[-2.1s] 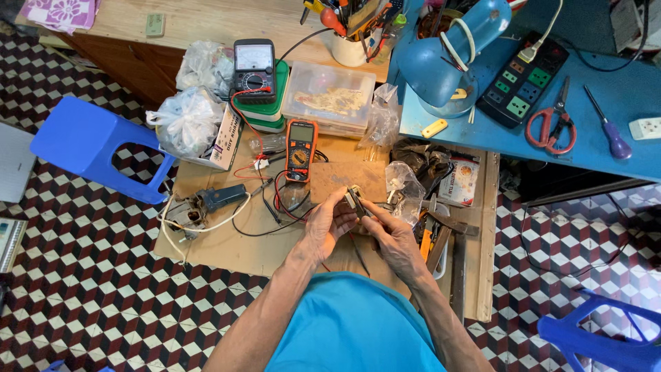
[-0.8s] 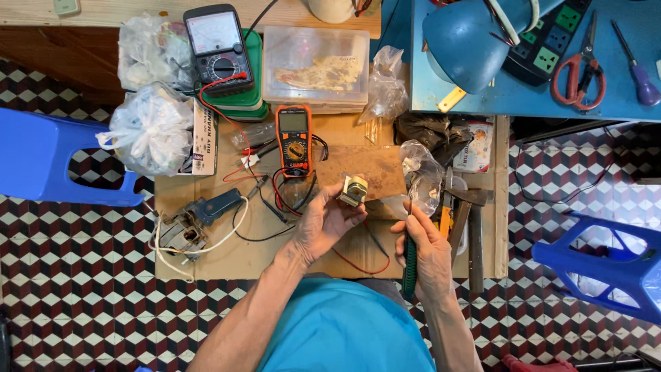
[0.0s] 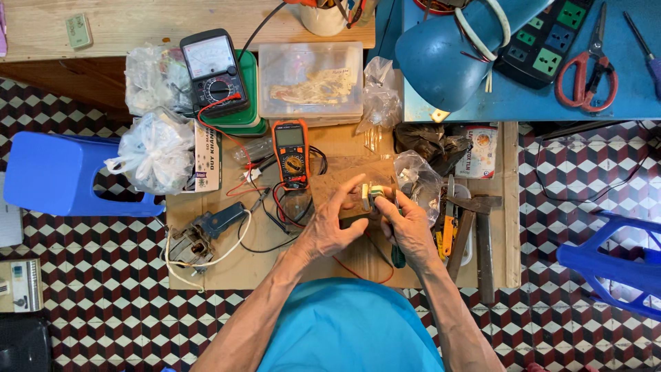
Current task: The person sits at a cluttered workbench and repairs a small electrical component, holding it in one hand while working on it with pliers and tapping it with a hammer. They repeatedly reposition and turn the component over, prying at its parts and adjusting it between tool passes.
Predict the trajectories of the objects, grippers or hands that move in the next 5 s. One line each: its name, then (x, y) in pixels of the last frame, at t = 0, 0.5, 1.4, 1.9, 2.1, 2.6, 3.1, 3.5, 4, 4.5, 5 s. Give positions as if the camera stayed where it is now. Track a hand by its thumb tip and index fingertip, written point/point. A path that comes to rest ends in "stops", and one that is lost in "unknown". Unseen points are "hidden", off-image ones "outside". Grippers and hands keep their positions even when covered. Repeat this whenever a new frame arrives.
small yellow transformer: (374, 195) (366, 194) (364, 197) (366, 199) (364, 200) (364, 200) (364, 199) (366, 200) (366, 199) (362, 204) (356, 207)
green-handled knife: (393, 242) (397, 241) (386, 248) (383, 251) (385, 250) (384, 251) (385, 251) (383, 252) (381, 251) (381, 265) (382, 280)
left hand: (362, 220)/(360, 179) (365, 208)/(364, 179) (367, 213)/(363, 181) (371, 212)/(363, 189) (370, 213)/(363, 190) (372, 212)/(361, 190) (371, 212)/(362, 190) (371, 212)/(363, 190) (372, 212)/(363, 189) (366, 217)/(356, 194) (363, 219)/(352, 197)
right hand: (381, 201)/(375, 193) (394, 197)/(389, 184) (383, 214)/(373, 198) (380, 220)/(371, 202) (381, 220)/(371, 204) (381, 220)/(372, 204) (381, 220)/(372, 204) (380, 221)/(373, 205) (379, 219)/(373, 205) (366, 226)/(371, 201) (359, 228)/(367, 205)

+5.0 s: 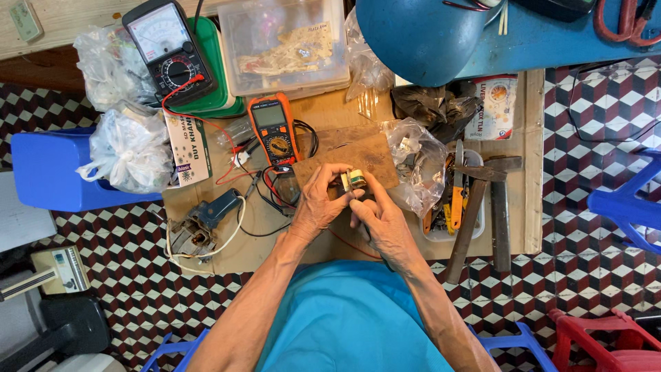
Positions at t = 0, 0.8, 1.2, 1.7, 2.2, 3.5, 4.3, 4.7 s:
small yellow transformer: (352, 180) (351, 180) (351, 179) (353, 179) (355, 175) (362, 177) (364, 180) (367, 180)
green-handled knife: (384, 257) hidden hidden (373, 213) hidden (391, 235) (391, 240) (393, 240)
left hand: (360, 193)/(346, 169) (354, 193)/(348, 169) (355, 194)/(346, 168) (356, 192)/(347, 169) (358, 186)/(349, 165) (363, 187)/(358, 166) stops
right hand: (355, 204)/(364, 175) (354, 202)/(363, 174) (354, 200)/(360, 177) (356, 205)/(366, 176) (360, 200)/(371, 174) (380, 201)/(373, 183) (379, 204)/(375, 186) (382, 201)/(380, 184)

